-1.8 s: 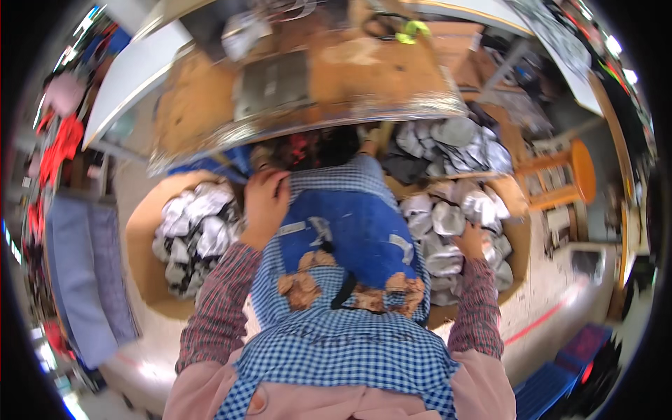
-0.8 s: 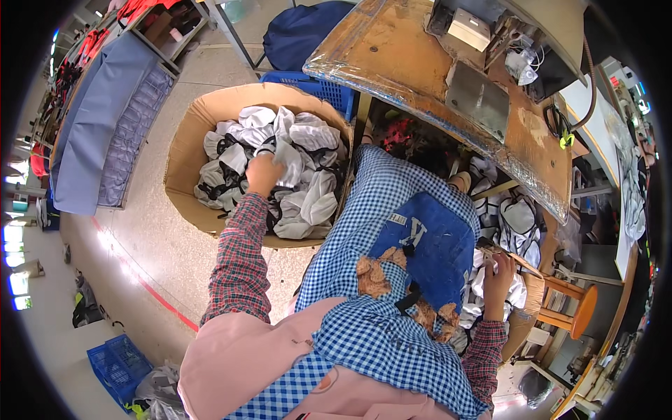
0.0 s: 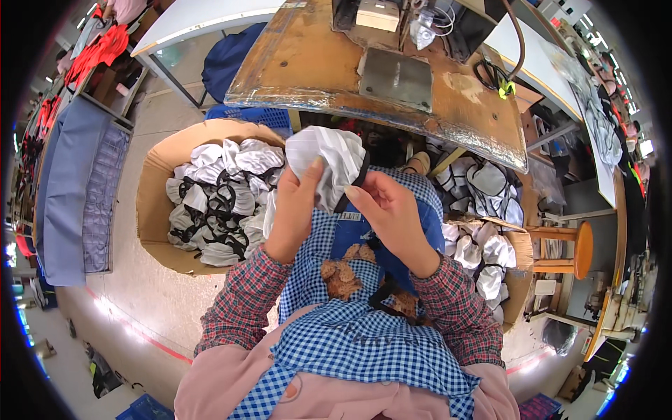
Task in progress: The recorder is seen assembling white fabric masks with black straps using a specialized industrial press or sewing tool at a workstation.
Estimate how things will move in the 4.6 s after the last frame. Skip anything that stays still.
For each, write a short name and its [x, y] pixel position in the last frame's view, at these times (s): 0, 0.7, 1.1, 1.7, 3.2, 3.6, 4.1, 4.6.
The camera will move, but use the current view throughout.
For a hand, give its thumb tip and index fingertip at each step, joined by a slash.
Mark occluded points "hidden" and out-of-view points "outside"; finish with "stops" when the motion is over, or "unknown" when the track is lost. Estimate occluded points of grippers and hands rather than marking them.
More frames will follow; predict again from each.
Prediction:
white fabric mask with black strap: [328, 163] [393, 232] [371, 231] [358, 226] [353, 213] [358, 138] [362, 92] [362, 86]
left hand: [316, 162]/[323, 153] [369, 211]/[367, 208] [373, 209]/[358, 204] [351, 217]/[362, 208] [379, 188]/[383, 175] [374, 104]/[388, 99] [379, 66]/[387, 68] [381, 61]/[392, 60]
right hand: [352, 194]/[352, 187] [396, 198]/[383, 184] [379, 219]/[378, 187] [378, 205]/[372, 195] [407, 185]/[406, 172] [418, 107]/[420, 105] [420, 67]/[416, 71] [422, 59]/[418, 64]

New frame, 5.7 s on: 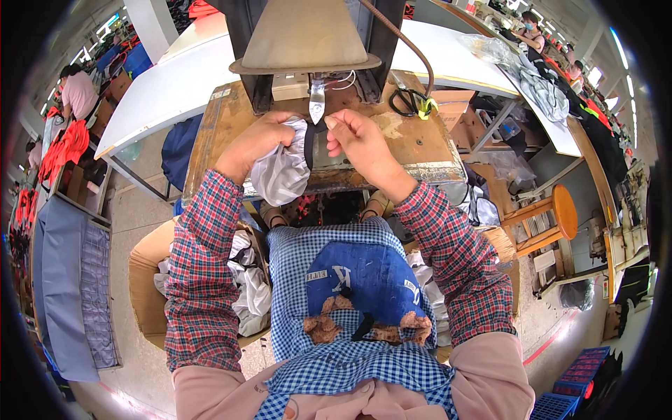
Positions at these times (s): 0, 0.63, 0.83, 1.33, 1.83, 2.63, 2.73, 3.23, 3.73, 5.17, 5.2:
white fabric mask with black strap: [282, 168] [291, 195] [296, 226] [309, 216] [316, 248] [302, 223] [301, 213] [298, 183] [302, 179] stops
left hand: [291, 138]/[305, 131] [294, 165]/[309, 150] [297, 195]/[312, 179] [312, 221]/[313, 181] [313, 229]/[316, 215] [310, 189]/[308, 184] [305, 174]/[307, 171] [304, 140]/[308, 141] [306, 135]/[311, 136] stops
right hand: [329, 122]/[325, 129] [328, 143]/[321, 154] [318, 174]/[311, 183] [315, 196]/[317, 203] [326, 215]/[328, 221] [329, 173]/[329, 183] [327, 161]/[325, 171] [325, 129]/[325, 140] [327, 124]/[327, 135] stops

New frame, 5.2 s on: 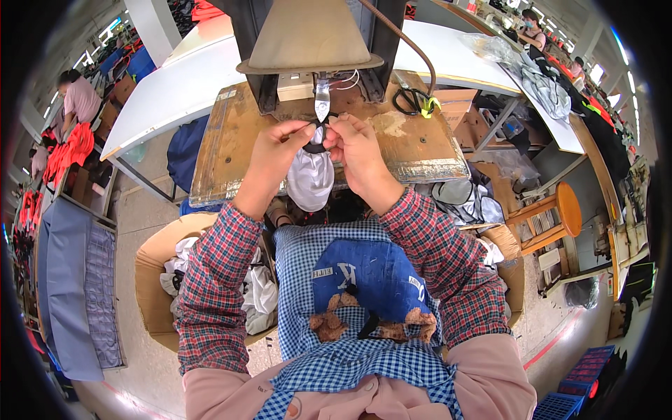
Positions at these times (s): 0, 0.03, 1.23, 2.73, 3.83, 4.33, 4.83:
white fabric mask with black strap: [311, 173] [311, 173] [312, 172] [308, 210] hidden hidden hidden
left hand: [311, 132]/[314, 131] [311, 132]/[314, 131] [312, 131]/[315, 130] [318, 166]/[320, 167] [275, 211]/[269, 213] [291, 232]/[290, 236] [285, 240]/[286, 239]
right hand: [334, 120]/[332, 128] [334, 120]/[332, 128] [336, 117]/[334, 127] [323, 188]/[325, 171] [472, 284]/[476, 280] [417, 256]/[420, 240] [371, 231]/[376, 223]

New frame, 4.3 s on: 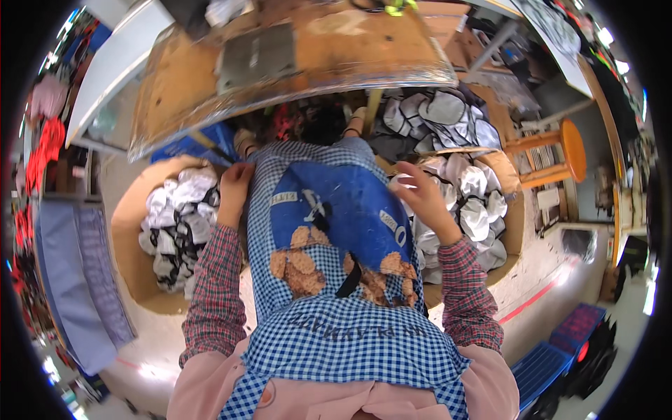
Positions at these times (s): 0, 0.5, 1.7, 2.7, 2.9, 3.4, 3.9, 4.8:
white fabric mask with black strap: hidden hidden [165, 240] [153, 210] [181, 198] [258, 205] [267, 217] [277, 237]
left hand: [251, 166]/[251, 169] [243, 176]/[245, 174] [178, 241]/[171, 240] [143, 222]/[142, 215] [167, 209]/[166, 197] [231, 198]/[236, 178] [263, 216]/[274, 188] [275, 220]/[273, 214]
right hand: [397, 184]/[400, 165] [334, 155]/[339, 146] [304, 182]/[299, 164] [300, 157]/[294, 135] [247, 205]/[240, 189] [279, 191]/[277, 202] [284, 173]/[291, 181] [288, 202]/[286, 213]

